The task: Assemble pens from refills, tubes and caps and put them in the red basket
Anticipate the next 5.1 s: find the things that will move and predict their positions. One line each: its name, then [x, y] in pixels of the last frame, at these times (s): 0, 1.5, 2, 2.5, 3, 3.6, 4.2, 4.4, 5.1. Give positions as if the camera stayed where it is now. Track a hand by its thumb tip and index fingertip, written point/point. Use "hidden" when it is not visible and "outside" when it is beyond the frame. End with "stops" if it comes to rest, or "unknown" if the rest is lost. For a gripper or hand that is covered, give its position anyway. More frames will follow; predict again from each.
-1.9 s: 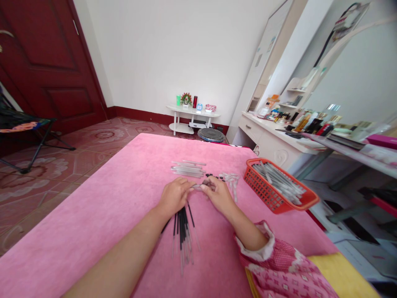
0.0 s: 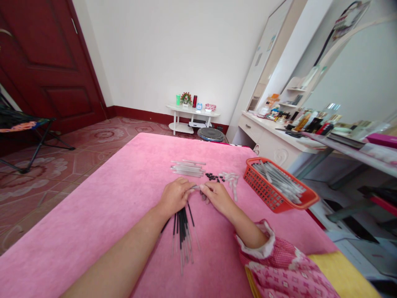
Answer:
right hand: [200, 185]/[202, 196] [199, 192]/[201, 198] stops

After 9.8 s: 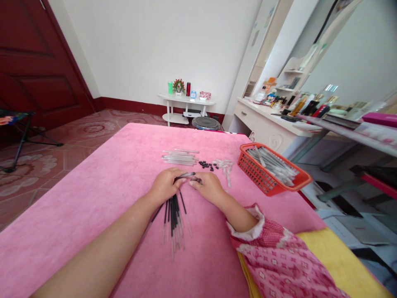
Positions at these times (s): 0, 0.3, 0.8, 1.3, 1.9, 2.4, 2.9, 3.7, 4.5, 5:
clear pen with black end: [183, 175] [183, 175] [184, 175] [183, 175] [184, 177] [160, 157] [156, 166] [160, 161] [164, 164] [164, 164]
small black end plug: hidden hidden hidden hidden hidden [202, 172] [201, 175] [203, 169] [202, 185] [202, 185]
left hand: [186, 179]/[190, 177] [186, 180]/[190, 177] [185, 180]/[190, 177] [186, 180]/[190, 176] [185, 180]/[190, 178] [164, 157]/[171, 156] [153, 161]/[157, 156] [162, 155]/[165, 151] [165, 160]/[164, 160] [165, 160]/[166, 159]
right hand: [191, 182]/[194, 185] [191, 182]/[193, 185] [192, 182]/[192, 184] [192, 182]/[192, 184] [191, 184]/[194, 184] [198, 177]/[197, 176] [199, 181]/[198, 177] [201, 174]/[199, 171] [227, 166]/[226, 166] [227, 175]/[231, 173]

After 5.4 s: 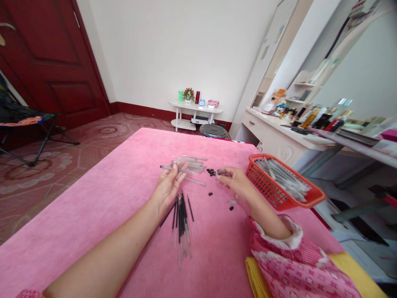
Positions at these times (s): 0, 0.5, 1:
clear pen cap: [220, 172] [204, 177] [202, 175]
right hand: [217, 177]/[216, 175] [205, 178]/[202, 175] [205, 179]/[202, 177]

